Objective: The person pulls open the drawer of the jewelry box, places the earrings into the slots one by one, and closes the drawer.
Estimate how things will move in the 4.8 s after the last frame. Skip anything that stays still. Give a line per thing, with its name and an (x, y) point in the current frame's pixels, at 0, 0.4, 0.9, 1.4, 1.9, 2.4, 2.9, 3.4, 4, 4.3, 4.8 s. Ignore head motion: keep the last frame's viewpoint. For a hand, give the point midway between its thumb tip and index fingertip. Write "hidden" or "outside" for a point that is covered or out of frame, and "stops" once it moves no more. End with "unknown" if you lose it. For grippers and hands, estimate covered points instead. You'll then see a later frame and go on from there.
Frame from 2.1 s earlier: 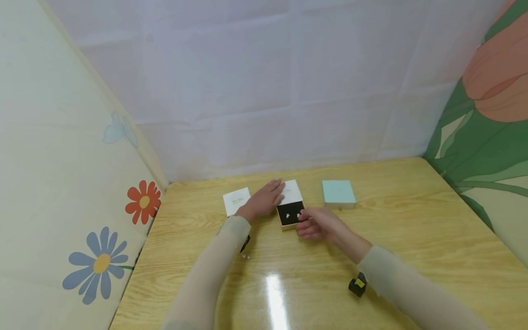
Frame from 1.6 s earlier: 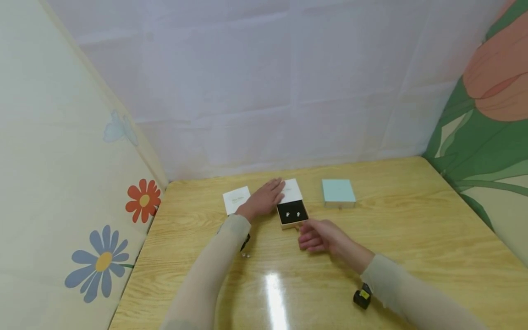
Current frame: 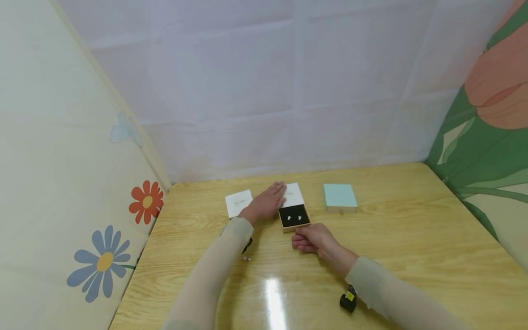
right hand: (300, 235) (299, 232) (298, 228) (297, 225) (297, 223) (296, 221) (295, 220) (295, 218) stops

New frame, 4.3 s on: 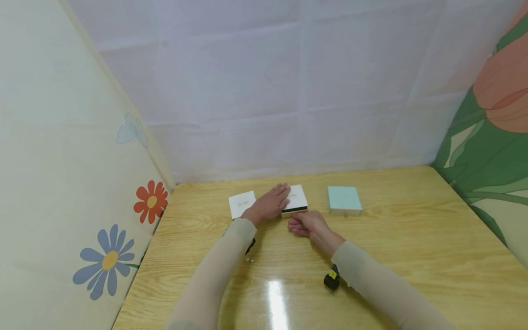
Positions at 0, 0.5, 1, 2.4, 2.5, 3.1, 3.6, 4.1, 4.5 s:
right hand: (297, 218) (297, 216) (296, 214) (295, 214) (295, 215) (290, 219) (281, 220) (268, 223) (261, 224)

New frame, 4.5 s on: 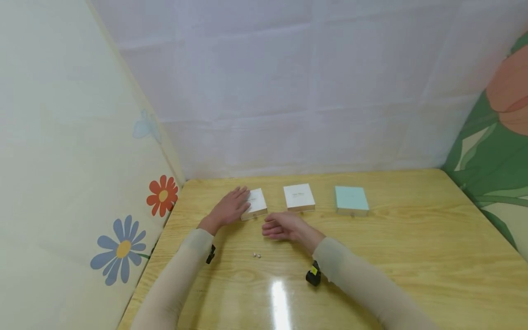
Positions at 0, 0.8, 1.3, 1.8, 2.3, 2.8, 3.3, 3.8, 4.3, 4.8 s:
right hand: (269, 221) (259, 219) (256, 218) (256, 218) (255, 220) (255, 220) (256, 222) stops

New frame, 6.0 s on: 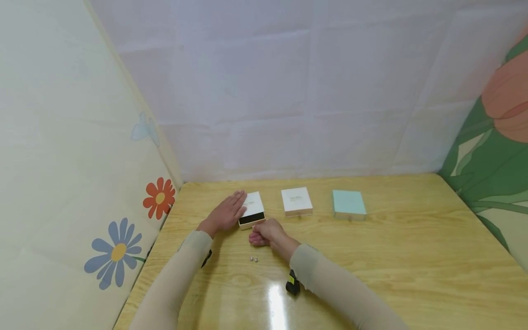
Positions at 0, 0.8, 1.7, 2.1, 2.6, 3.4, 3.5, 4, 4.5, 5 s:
right hand: (256, 232) (256, 236) (257, 238) (257, 239) (258, 241) (258, 242) stops

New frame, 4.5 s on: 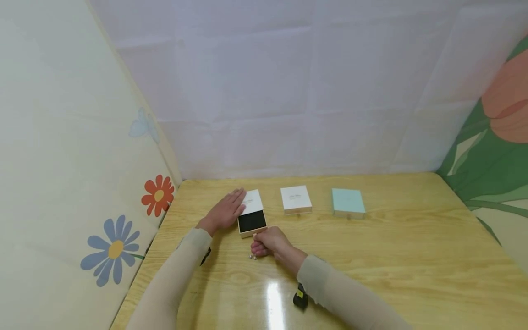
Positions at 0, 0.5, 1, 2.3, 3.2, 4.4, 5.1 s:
right hand: (257, 242) (259, 244) (262, 249) (260, 261) (260, 262) (261, 259) (262, 257)

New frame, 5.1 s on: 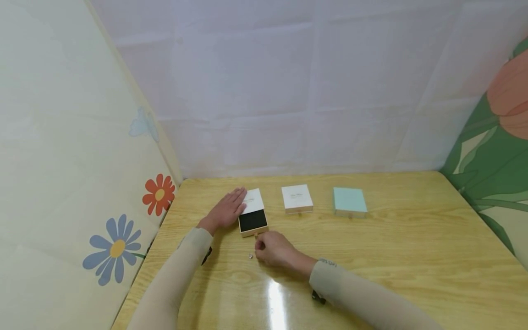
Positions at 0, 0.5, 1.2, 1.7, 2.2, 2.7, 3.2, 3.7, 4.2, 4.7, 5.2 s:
small silver stud earring: (256, 252) (255, 248) (255, 240) (254, 229) (255, 222) stops
right hand: (261, 257) (258, 253) (258, 242) (258, 232) (260, 226) stops

